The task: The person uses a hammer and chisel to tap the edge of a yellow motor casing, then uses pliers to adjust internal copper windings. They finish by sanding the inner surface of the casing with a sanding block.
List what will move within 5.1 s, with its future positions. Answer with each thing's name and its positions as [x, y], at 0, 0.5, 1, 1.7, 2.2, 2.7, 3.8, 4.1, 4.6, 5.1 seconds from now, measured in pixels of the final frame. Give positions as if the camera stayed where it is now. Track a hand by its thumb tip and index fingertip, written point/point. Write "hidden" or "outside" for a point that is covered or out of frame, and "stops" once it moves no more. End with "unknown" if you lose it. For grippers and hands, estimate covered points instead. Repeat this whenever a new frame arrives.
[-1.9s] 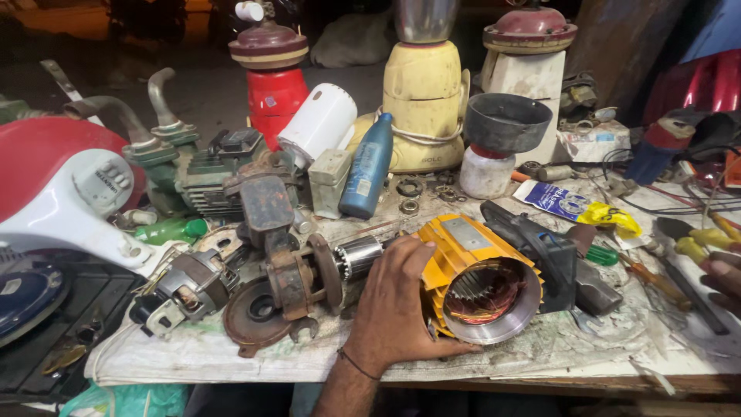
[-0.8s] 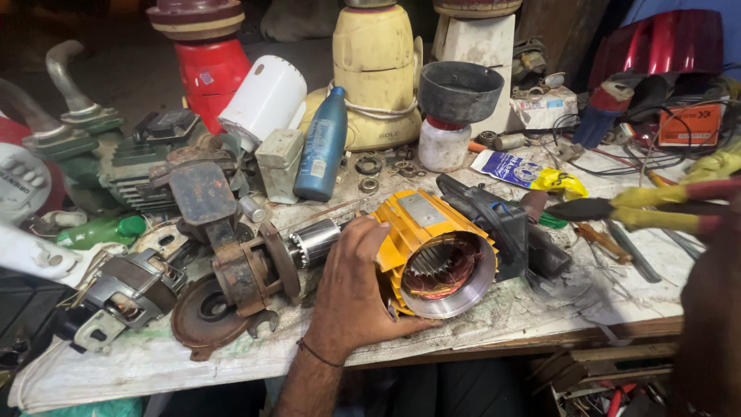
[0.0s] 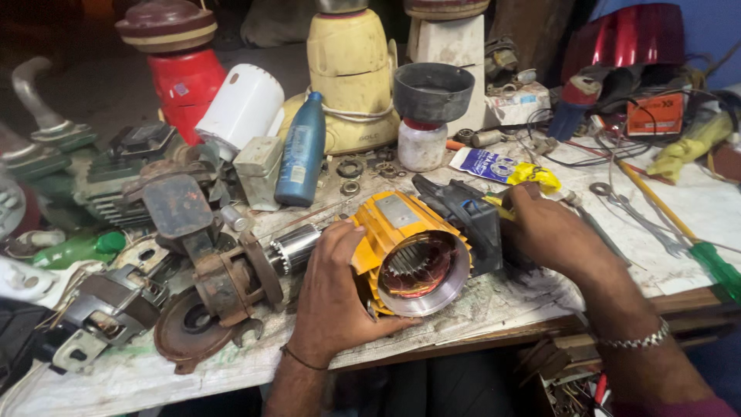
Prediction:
pliers with red and yellow handles: [500, 203] [547, 145] [535, 155] [559, 151] [621, 213] [657, 231] [547, 347] [550, 308] [516, 326] [497, 323]
steel chisel: [602, 235] [602, 235] [602, 235] [602, 235] [602, 235] [602, 235] [460, 350] [452, 349] [440, 340] [443, 350]
left hand: [415, 322]/[359, 230] [414, 323]/[358, 230] [417, 323]/[362, 232] [415, 320]/[362, 236] [420, 326]/[367, 231] [424, 298]/[355, 241] [449, 361]/[454, 327] [474, 378]/[449, 338] [484, 372]/[452, 342] [475, 364]/[443, 336]
right hand: [512, 223]/[522, 201] [513, 161]/[517, 152] [507, 156]/[512, 155] [525, 165]/[523, 164] [606, 231]/[636, 219] [615, 267]/[634, 263] [516, 389]/[531, 367] [555, 353]/[526, 336] [543, 371]/[526, 313] [550, 375]/[515, 315]

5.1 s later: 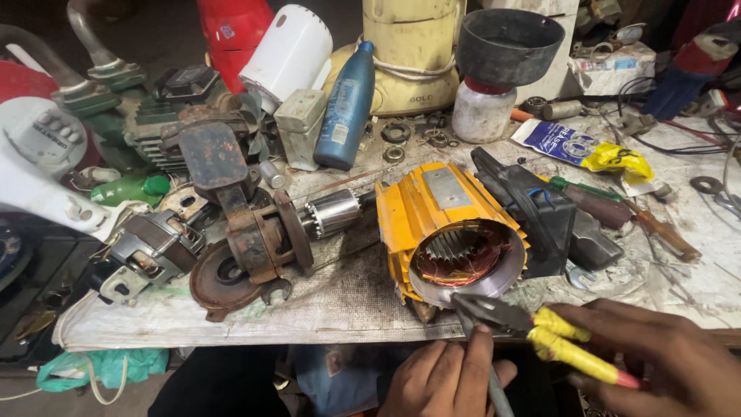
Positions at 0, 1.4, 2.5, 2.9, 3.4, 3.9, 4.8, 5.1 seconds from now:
pliers with red and yellow handles: [549, 330] [606, 209] [630, 264] [615, 288] [626, 318] [597, 313] [640, 371] [613, 351]
steel chisel: [480, 353] [428, 323] [410, 298] [407, 306] [405, 319] [385, 299] [461, 331] [459, 317]
hammer with wooden handle: [592, 243] [582, 236] [578, 267] [568, 285] [576, 291] [553, 294] [557, 299] [557, 299]
left hand: [509, 363]/[477, 327] [476, 316]/[399, 268] [447, 297]/[391, 263] [438, 305]/[392, 275] [427, 321]/[390, 287] [413, 307]/[377, 253] [473, 392]/[467, 398] [478, 375]/[457, 357]
right hand: [590, 383]/[560, 313] [576, 255]/[639, 220] [569, 302]/[644, 286] [561, 313]/[630, 300] [559, 318]/[633, 306] [547, 330]/[609, 310] [627, 374]/[638, 340] [612, 391]/[609, 325]

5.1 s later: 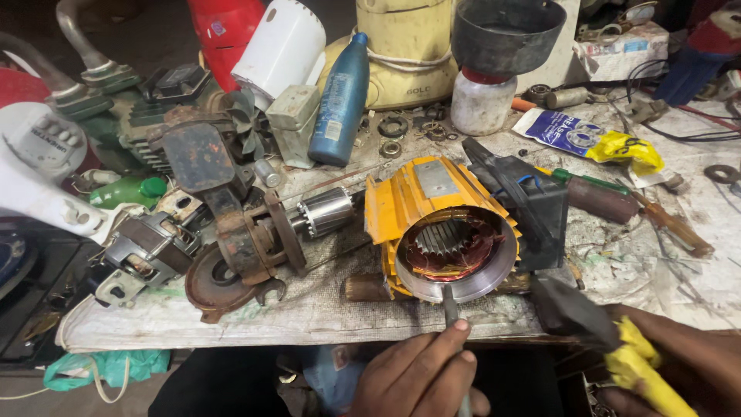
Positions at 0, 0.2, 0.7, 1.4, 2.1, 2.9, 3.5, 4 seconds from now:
pliers with red and yellow handles: [623, 347] [581, 341] [700, 299] [610, 291] [615, 262] [665, 304] [624, 322] [552, 349]
left hand: [476, 375]/[454, 358] [482, 371]/[468, 356] [503, 386]/[480, 366] [501, 384]/[480, 364] [487, 368]/[467, 351] [500, 374]/[473, 356] [481, 377]/[472, 368] [492, 382]/[472, 362]
right hand: [621, 388]/[619, 321] [620, 399]/[607, 326] [616, 394]/[589, 310] [587, 340]/[620, 274] [593, 334]/[634, 262] [615, 369]/[614, 292] [628, 371]/[626, 293] [613, 405]/[585, 326]

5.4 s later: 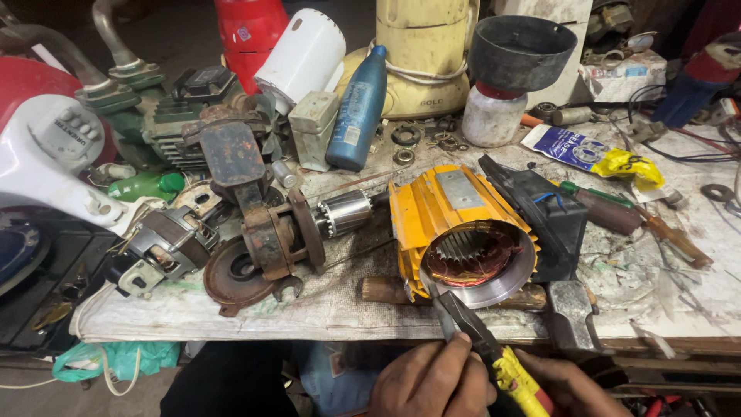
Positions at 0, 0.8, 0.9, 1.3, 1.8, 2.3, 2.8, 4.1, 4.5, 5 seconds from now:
pliers with red and yellow handles: [507, 368] [494, 371] [560, 392] [602, 373] [494, 375] [489, 372] [566, 389] [618, 311] [679, 295] [677, 310]
steel chisel: [445, 317] [433, 312] [433, 314] [442, 322] [440, 317] [438, 317] [436, 324] [450, 310] [446, 294] [447, 272]
left hand: [489, 371]/[470, 358] [475, 364]/[457, 350] [465, 365]/[451, 353] [472, 372]/[465, 365] [481, 373]/[463, 359] [480, 368]/[459, 358] [465, 369]/[457, 369] [450, 339]/[456, 291] [453, 310]/[440, 285] [445, 302]/[441, 286]
right hand: [540, 416]/[525, 363] [521, 404]/[518, 356] [555, 401]/[549, 353] [572, 405]/[561, 361] [511, 399]/[522, 367] [504, 410]/[505, 373] [540, 407]/[545, 365] [587, 346]/[636, 308] [598, 327]/[645, 288] [600, 338]/[645, 291]

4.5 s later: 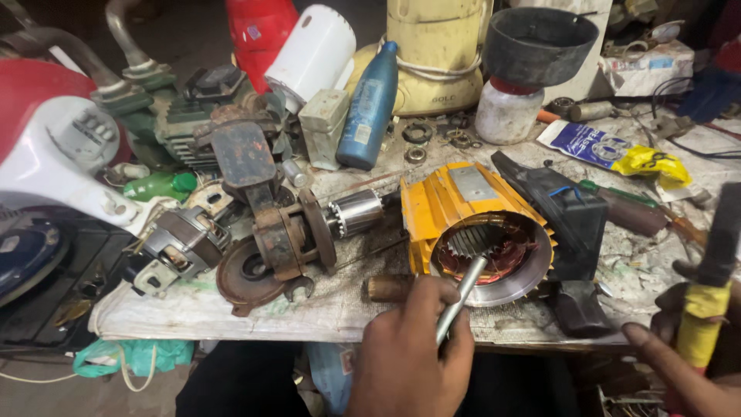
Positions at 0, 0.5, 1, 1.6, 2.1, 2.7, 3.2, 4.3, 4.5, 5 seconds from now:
pliers with red and yellow handles: [706, 299] [703, 315] [735, 325] [621, 250] [644, 255] stops
steel chisel: [460, 298] [458, 274] [465, 278] [477, 319] [591, 375] [645, 198] hidden [674, 209] stops
green-handled screwdriver: [597, 189] [597, 189] [597, 189] [597, 189] [597, 189] [597, 189] [591, 189] [722, 319] [592, 370] [506, 302]
left hand: [467, 313]/[454, 288] [458, 304]/[454, 288] [460, 314]/[455, 306] [493, 329]/[474, 321] [585, 406]/[572, 391] [566, 390]/[537, 376] [557, 388]/[532, 375] [544, 391]/[543, 322] [567, 412]/[577, 390] [507, 379]/[488, 351]
right hand: [617, 330]/[668, 291] [620, 342]/[668, 294] [656, 310]/[712, 290] [618, 297]/[627, 232] [627, 380]/[596, 328] [659, 213]/[668, 195] [609, 201]/[610, 197] [654, 327]/[619, 297] [587, 380]/[558, 349] [625, 290]/[640, 263]

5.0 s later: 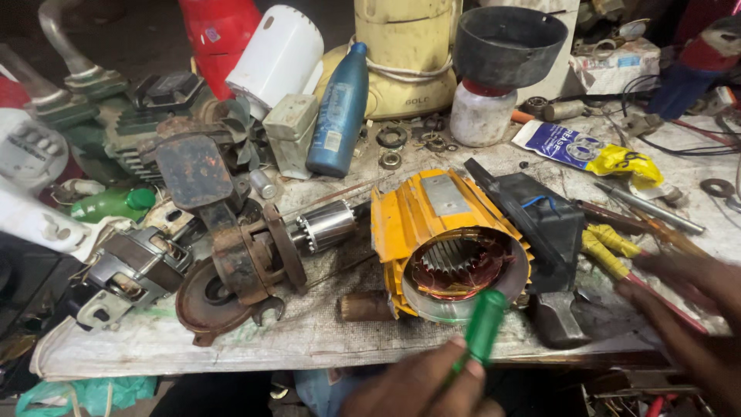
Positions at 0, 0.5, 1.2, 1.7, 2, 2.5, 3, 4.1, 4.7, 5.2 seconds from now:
pliers with red and yellow handles: [614, 255] [614, 255] [716, 272] [689, 252] [674, 272] [698, 260] [586, 323] [564, 319] [533, 329] [659, 350]
green-handled screwdriver: [482, 330] [442, 292] [452, 285] [449, 283] [448, 284] [450, 286] [450, 290] [448, 298] stops
left hand: [490, 397]/[470, 368] [452, 356]/[439, 327] [461, 334]/[445, 306] [458, 340]/[448, 307] [461, 343]/[449, 313] [445, 368]/[453, 316] [463, 363]/[457, 312] [468, 359]/[459, 338] [475, 363]/[461, 345] [463, 356]/[458, 350]
right hand: [604, 291]/[618, 263] [622, 282]/[636, 262] [655, 282]/[668, 268] [666, 284]/[669, 276] [666, 304]/[669, 284] [663, 338]/[677, 299] [617, 370]/[625, 305] [604, 368]/[614, 302] [593, 371]/[604, 323] [593, 369]/[612, 344]

